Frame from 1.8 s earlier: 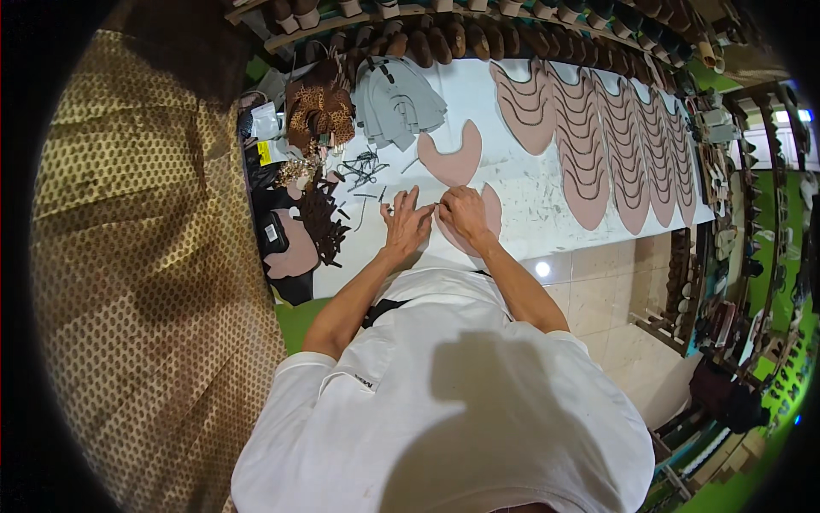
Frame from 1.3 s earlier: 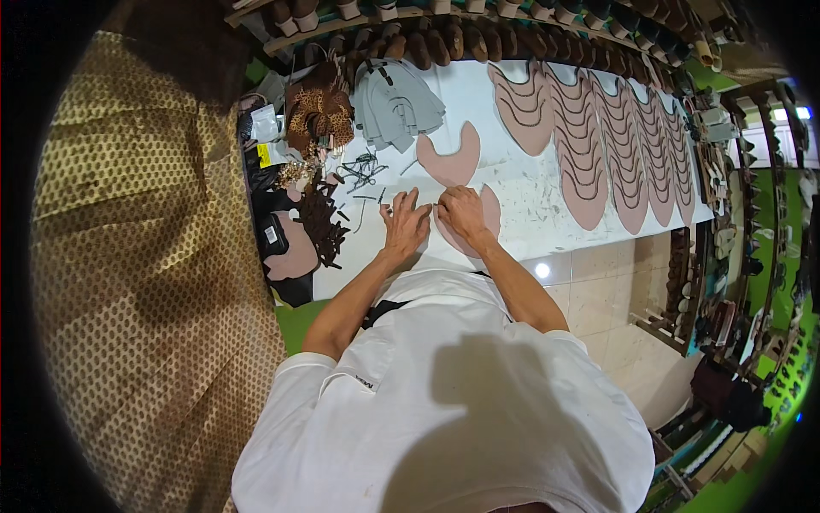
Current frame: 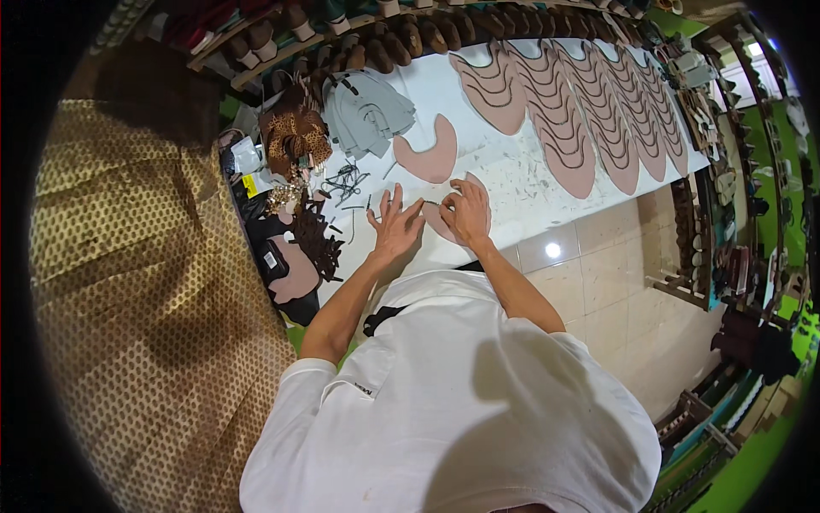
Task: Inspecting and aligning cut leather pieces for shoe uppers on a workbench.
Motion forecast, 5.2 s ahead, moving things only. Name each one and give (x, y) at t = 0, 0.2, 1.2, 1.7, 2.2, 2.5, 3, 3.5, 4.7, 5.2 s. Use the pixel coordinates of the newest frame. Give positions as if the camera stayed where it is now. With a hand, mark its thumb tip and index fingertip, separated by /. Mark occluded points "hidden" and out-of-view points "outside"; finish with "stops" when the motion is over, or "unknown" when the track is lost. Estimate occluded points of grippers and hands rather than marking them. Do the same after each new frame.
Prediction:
thin black trim strip: (432, 203) (430, 202) (437, 205) (439, 206) (439, 206) (438, 205) (440, 209) (440, 208) (447, 214) (447, 214)
right hand: (444, 208)/(447, 206) (443, 208)/(446, 206) (442, 211)/(445, 208) (446, 215)/(450, 210) (447, 213)/(450, 212) (446, 214)/(449, 214) (446, 215)/(449, 214) (445, 215)/(449, 214) (458, 224)/(460, 220) (458, 220)/(461, 217)

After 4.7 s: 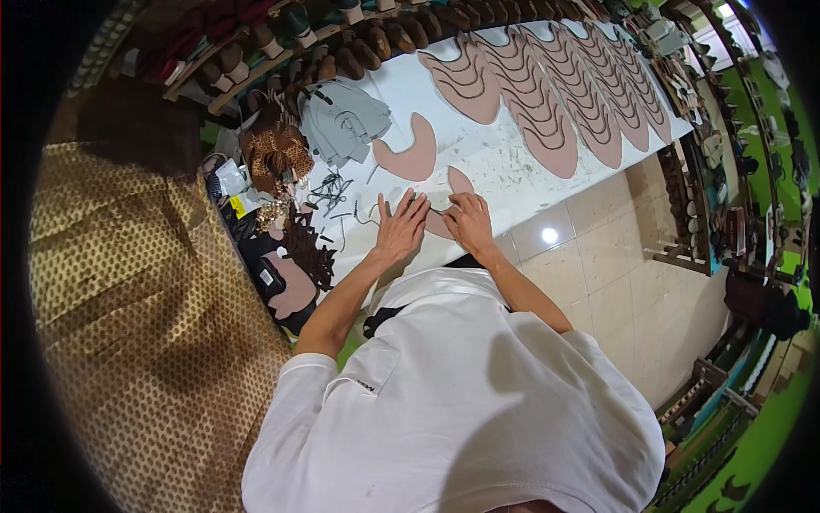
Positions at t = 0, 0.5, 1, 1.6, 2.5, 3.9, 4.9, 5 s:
pink U-shaped leather piece: (439, 226) (439, 226) (441, 226) (446, 226) (453, 224) (458, 224) stops
left hand: (422, 223)/(428, 201) (421, 225)/(432, 202) (420, 227)/(435, 205) (431, 229)/(436, 207) (433, 231)/(436, 208) (445, 235)/(444, 206) stops
right hand: (446, 219)/(448, 215) (447, 215)/(449, 212) (448, 214)/(449, 212) (451, 217)/(454, 207) (461, 209)/(461, 204) (457, 206)/(457, 200) stops

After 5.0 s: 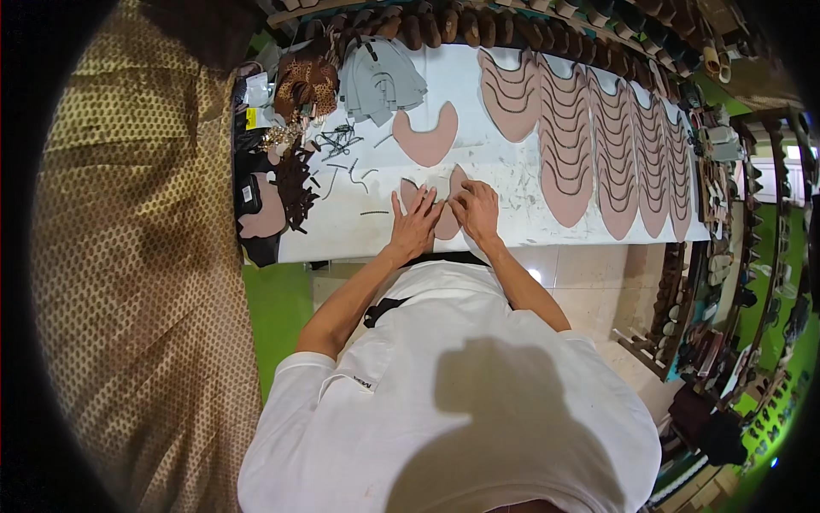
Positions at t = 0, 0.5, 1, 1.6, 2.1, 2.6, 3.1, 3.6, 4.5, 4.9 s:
thin black trim strip: (359, 181) (359, 181) (359, 181) (359, 181) (359, 181) (359, 181) (359, 181) (358, 185) (426, 171) (492, 173)
left hand: (430, 229)/(444, 200) (429, 229)/(443, 200) (429, 230)/(443, 199) (408, 212)/(412, 180) (352, 210)/(348, 210) (347, 207)/(349, 202) (349, 201)/(356, 190) (348, 197)/(356, 179) (393, 194)/(390, 182) (445, 215)/(441, 205)
right hand: (453, 203)/(457, 198) (452, 200)/(457, 197) (451, 197)/(461, 186) (464, 193)/(469, 186) (464, 192)/(469, 185) (473, 190)/(477, 185) (395, 205)/(401, 197) (370, 201)/(375, 197) (444, 180)/(448, 177) (507, 179)/(507, 175)

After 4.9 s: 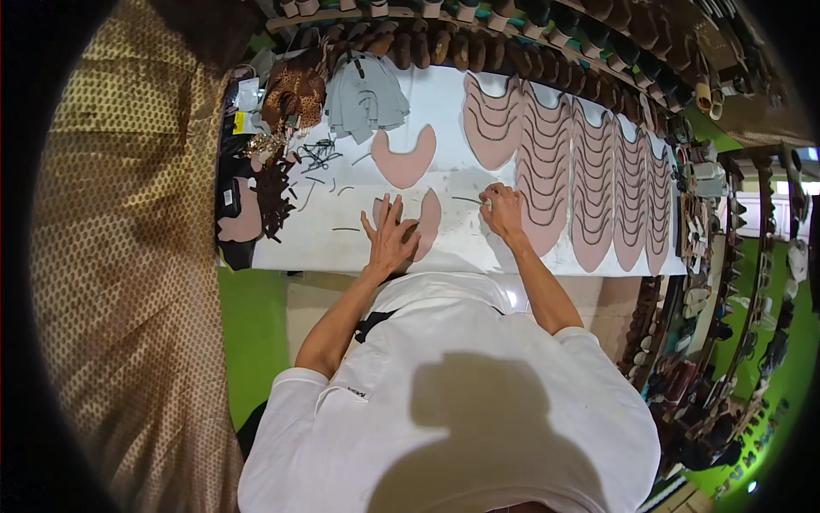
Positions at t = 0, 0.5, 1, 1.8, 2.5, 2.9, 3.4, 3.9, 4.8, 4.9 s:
thin black trim strip: (466, 199) (463, 198) (477, 198) (477, 198) (451, 194) (435, 191) (430, 199) (425, 206) hidden hidden
right hand: (482, 205)/(482, 201) (465, 200)/(466, 195) (424, 225)/(425, 219) (422, 219)/(425, 214) (462, 201)/(462, 195) (442, 204)/(439, 200) (428, 220)/(420, 211) (442, 205)/(440, 196) (424, 212)/(424, 208) (426, 215)/(425, 213)

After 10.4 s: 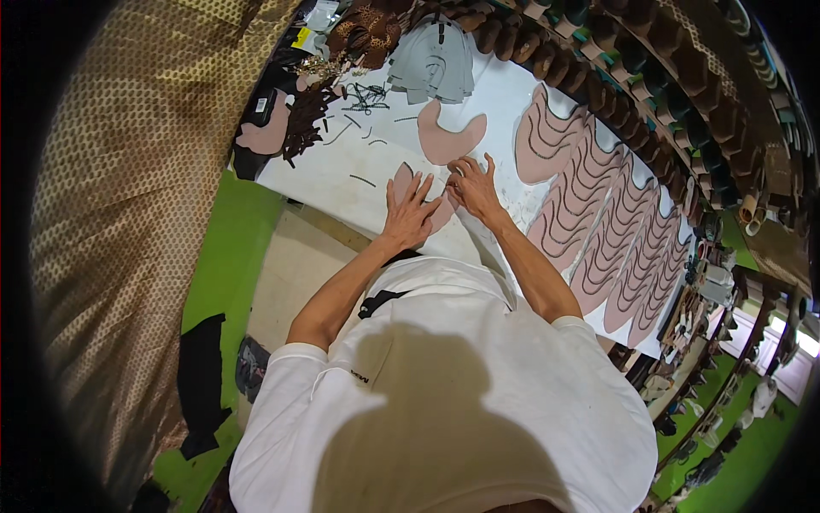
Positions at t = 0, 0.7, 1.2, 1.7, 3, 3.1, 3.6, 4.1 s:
left hand: (426, 220)/(439, 201) (426, 219)/(440, 199) (427, 221)/(443, 197) (429, 215)/(444, 193) (440, 209)/(446, 190) (440, 207)/(447, 188) (442, 205)/(449, 187) (445, 203)/(450, 186)
right hand: (451, 189)/(451, 185) (451, 188)/(451, 184) (454, 191)/(455, 185) (456, 186)/(456, 183) (456, 179)/(464, 180) stops

